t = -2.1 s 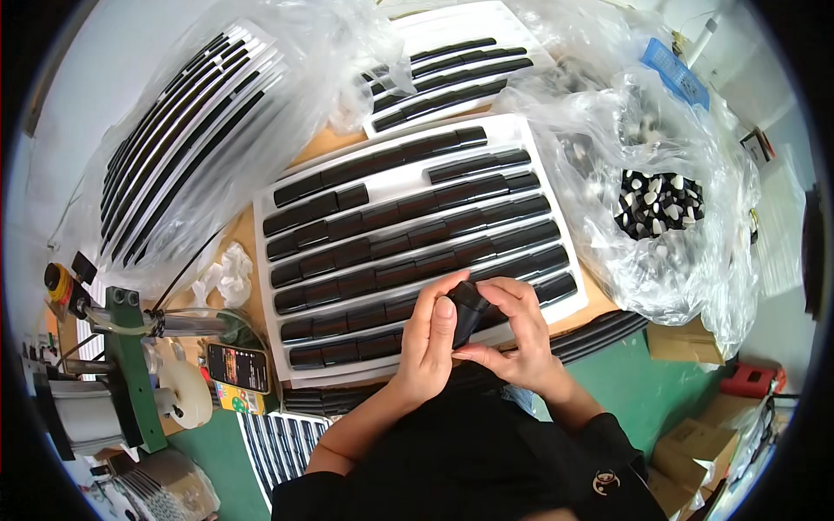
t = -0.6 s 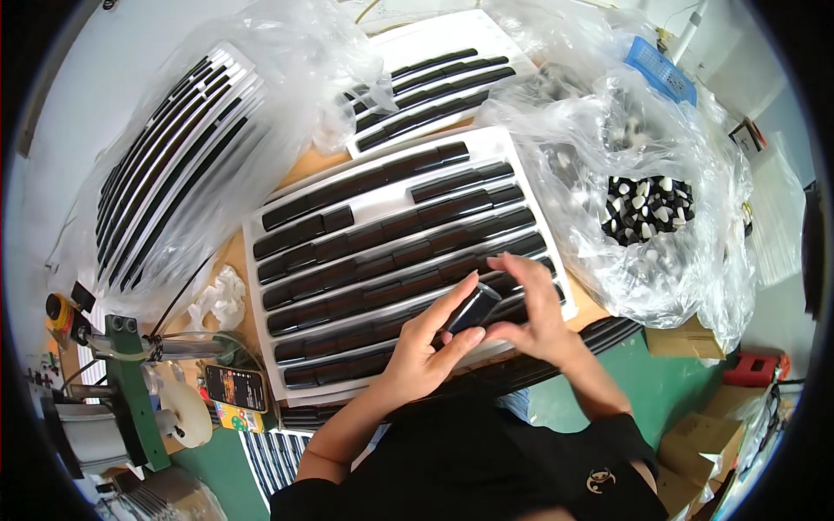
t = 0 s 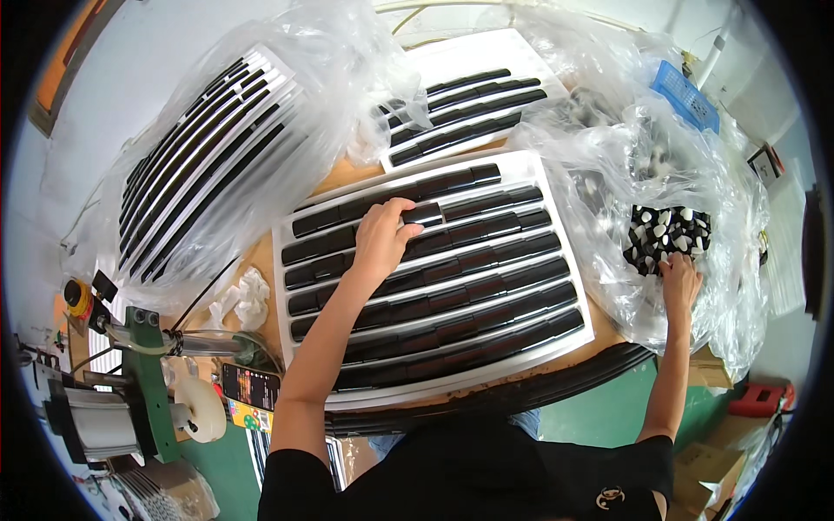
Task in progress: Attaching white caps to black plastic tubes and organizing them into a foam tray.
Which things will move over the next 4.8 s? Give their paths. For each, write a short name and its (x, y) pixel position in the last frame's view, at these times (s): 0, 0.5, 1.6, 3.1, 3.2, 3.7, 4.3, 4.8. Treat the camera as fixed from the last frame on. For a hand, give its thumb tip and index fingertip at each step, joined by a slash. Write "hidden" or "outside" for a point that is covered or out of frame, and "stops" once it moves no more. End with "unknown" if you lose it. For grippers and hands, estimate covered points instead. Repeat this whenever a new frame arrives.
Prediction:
black plastic tube: hidden hidden (450, 352) (463, 380) (464, 380) (485, 406) (383, 226) (391, 224)
white-tipped black cap: hidden (679, 247) (484, 341) (478, 373) (478, 372) hidden hidden hidden
left hand: (417, 228)/(407, 207) (419, 222)/(413, 206) (466, 358)/(466, 321) (466, 373)/(479, 357) (466, 370)/(476, 356) (483, 419)/(489, 407) (384, 213)/(376, 213) (373, 214)/(370, 212)
right hand: (664, 267)/(673, 258) (672, 249)/(687, 241) (500, 347)/(499, 321) (481, 376)/(477, 362) (477, 376)/(473, 359) (531, 391)/(447, 371) (655, 234)/(672, 233) (660, 230)/(665, 232)

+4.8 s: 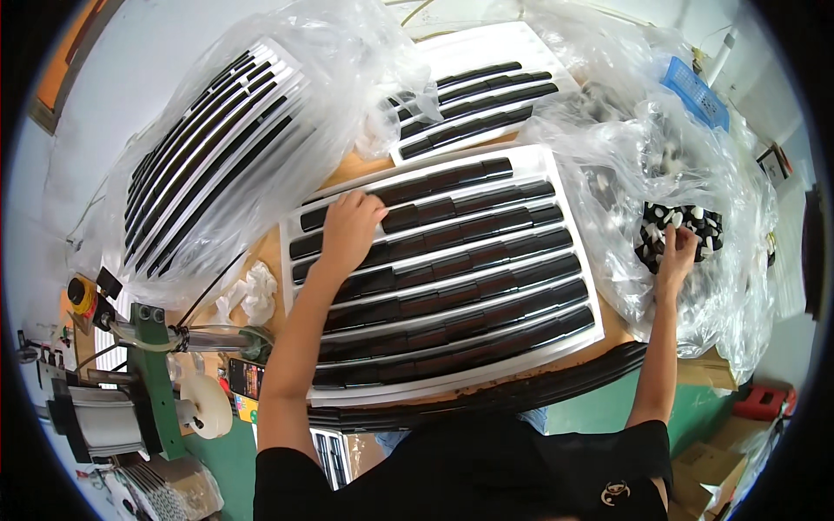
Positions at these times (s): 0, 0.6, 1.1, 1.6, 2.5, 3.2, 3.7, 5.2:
black plastic tube: hidden (432, 311) (455, 345) (473, 357) (515, 396) (385, 261) (364, 225) (366, 229)
black plastic tube: (324, 242) (324, 242) (324, 242) (324, 242) (324, 242) (324, 242) hidden (451, 323)
white-tipped black cap: (676, 224) (506, 313) (493, 335) (498, 346) hidden hidden hidden hidden
white-tipped black cap: hidden hidden hidden hidden hidden hidden (711, 232) (499, 314)
left hand: (382, 209)/(378, 206) (438, 322)/(431, 298) (472, 338)/(462, 322) (481, 345)/(474, 334) (505, 397)/(497, 387) (392, 266)/(386, 244) (364, 234)/(354, 219) (450, 329)/(446, 300)
right hand: (670, 227)/(675, 230) (526, 303)/(511, 283) (504, 334)/(496, 312) (504, 345)/(491, 324) (554, 347)/(470, 354) (691, 242)/(700, 234) (703, 236)/(712, 222) (516, 326)/(522, 319)

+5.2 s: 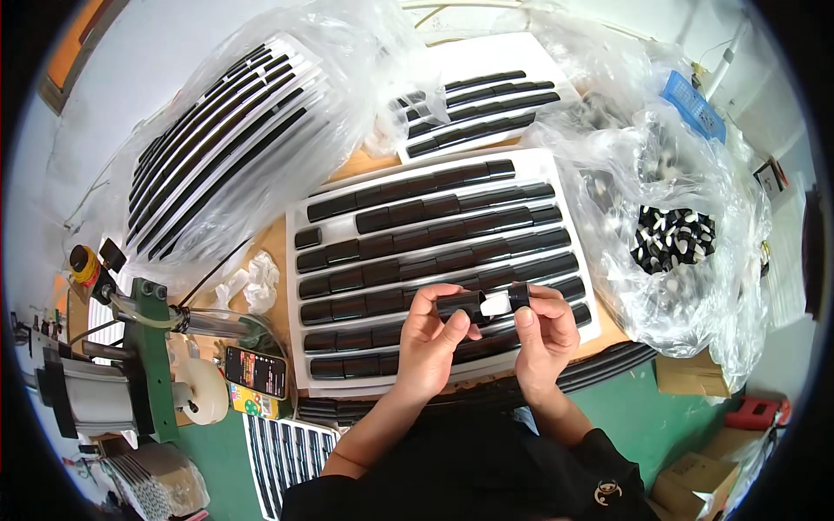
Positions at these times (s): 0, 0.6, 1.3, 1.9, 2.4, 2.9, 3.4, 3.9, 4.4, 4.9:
black plastic tube: (459, 307) (463, 332) (498, 384) (436, 283) (335, 228) stops
black plastic tube: (308, 238) (308, 238) (308, 238) (308, 238) (308, 238) (308, 238) (304, 238) (321, 241) (463, 362) (473, 359)
white-tipped black cap: (504, 301) (492, 326) hidden hidden hidden hidden hidden hidden hidden hidden
white-tipped black cap: hidden hidden hidden hidden hidden (688, 226) (622, 245) (556, 289) (504, 367) (503, 353)
left hand: (457, 315)/(453, 287) (481, 341)/(470, 311) (504, 395)/(494, 371) (429, 290)/(424, 268) (334, 228)/(323, 220) (313, 231)/(296, 228) (316, 236)/(297, 239) (337, 243)/(320, 232) (458, 369)/(469, 349) (470, 361)/(472, 343)
right hand: (520, 313)/(526, 306) (512, 331)/(505, 325) (543, 315)/(446, 353) (650, 208)/(657, 196) (668, 236)/(675, 223) (690, 229)/(692, 223) (615, 263)/(613, 243) (549, 308)/(547, 277) (519, 387)/(515, 369) (515, 354)/(505, 343)

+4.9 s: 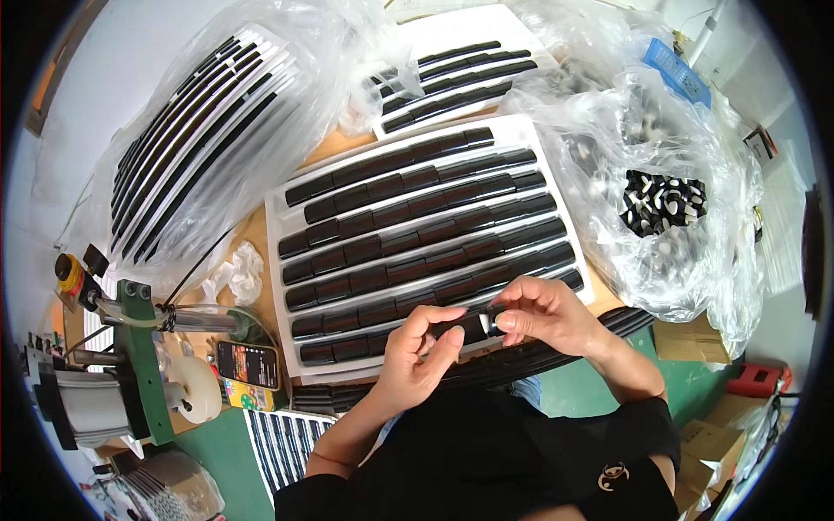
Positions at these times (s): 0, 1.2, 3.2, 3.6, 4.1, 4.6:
black plastic tube: (459, 330) (481, 384) (288, 224) stops
black plastic tube: (477, 137) (477, 137) hidden (487, 223) (493, 298) (502, 312)
white-tipped black cap: hidden hidden (639, 261) (556, 251) (528, 292) (530, 306)
left hand: (458, 333)/(459, 314) (492, 406)/(496, 369) (474, 143)/(488, 134) (485, 224)/(477, 201) (512, 308)/(501, 281) (519, 319)/(504, 290)
right hand: (504, 323)/(493, 312) (574, 349)/(460, 364) (646, 265)/(645, 249) (576, 256)/(573, 225) (531, 308)/(534, 272) (529, 324)/(534, 290)

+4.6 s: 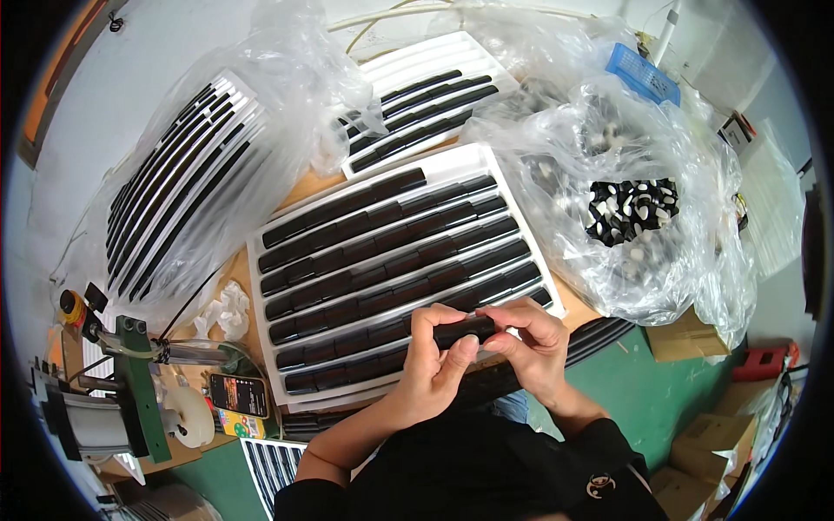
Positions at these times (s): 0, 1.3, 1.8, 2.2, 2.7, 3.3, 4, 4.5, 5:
black plastic tube: (456, 335) (445, 160) (470, 161) stops
black plastic tube: (410, 178) hidden hidden hidden (419, 173) (433, 190) (459, 304) (462, 326) (470, 314)
white-tipped black cap: hidden hidden hidden (620, 201) (615, 217) (555, 262) (492, 302) (494, 321) (494, 315)
left hand: (473, 341)/(458, 315) (446, 168)/(432, 160) (464, 166)/(452, 160) (461, 166)/(453, 159) (412, 184)/(424, 181) (429, 190)/(432, 174) (473, 312)/(473, 289) (477, 328)/(471, 306) (465, 310)/(469, 301)
right hand: (486, 344)/(488, 312) (613, 192)/(620, 195) (611, 196)/(619, 192) (609, 197)/(620, 205) (625, 222)/(619, 229) (566, 273)/(566, 256) (498, 318)/(495, 285) (499, 334)/(494, 303) (495, 331)/(484, 295)

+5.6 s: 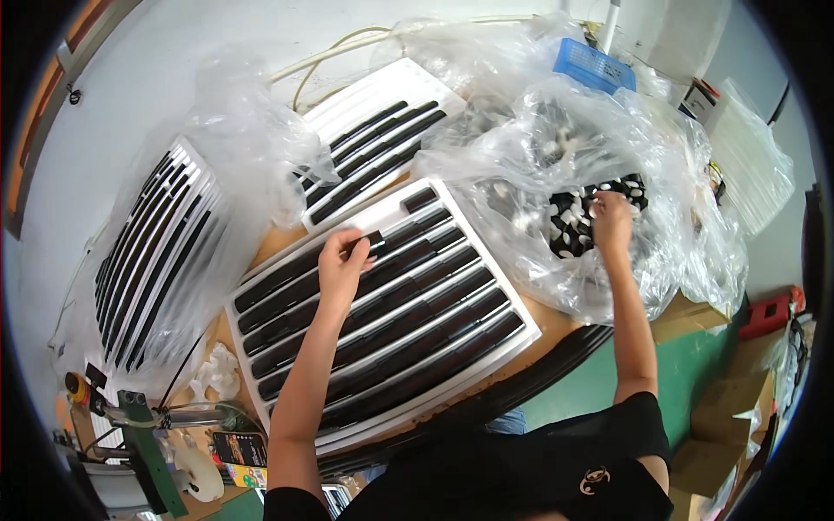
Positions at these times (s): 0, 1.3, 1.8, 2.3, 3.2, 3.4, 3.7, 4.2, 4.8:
black plastic tube: (365, 245) (384, 217) stops
black plastic tube: hidden (336, 242) (392, 337) (405, 366) (428, 373) (427, 349) (353, 253) (355, 231) (354, 235)
white-tipped black cap: hidden (577, 220) (443, 316) (435, 353) (448, 368) hidden hidden hidden hidden
white-tipped black cap: hidden hidden hidden hidden hidden hidden hidden (604, 214) (555, 235)
left hand: (365, 241)/(363, 238) (341, 251)/(347, 241) (409, 347)/(402, 312) (424, 370)/(413, 347) (426, 370)/(422, 360) (437, 362)/(425, 337) (363, 263)/(346, 242) (361, 236)/(345, 227) (310, 269)/(314, 251)
right hand: (595, 202)/(598, 193) (582, 225)/(568, 215) (456, 321)/(450, 299) (443, 365)/(431, 336) (450, 377)/(439, 355) (452, 353)/(440, 330) (585, 204)/(592, 197) (598, 216)/(609, 215) (564, 235)/(562, 237)

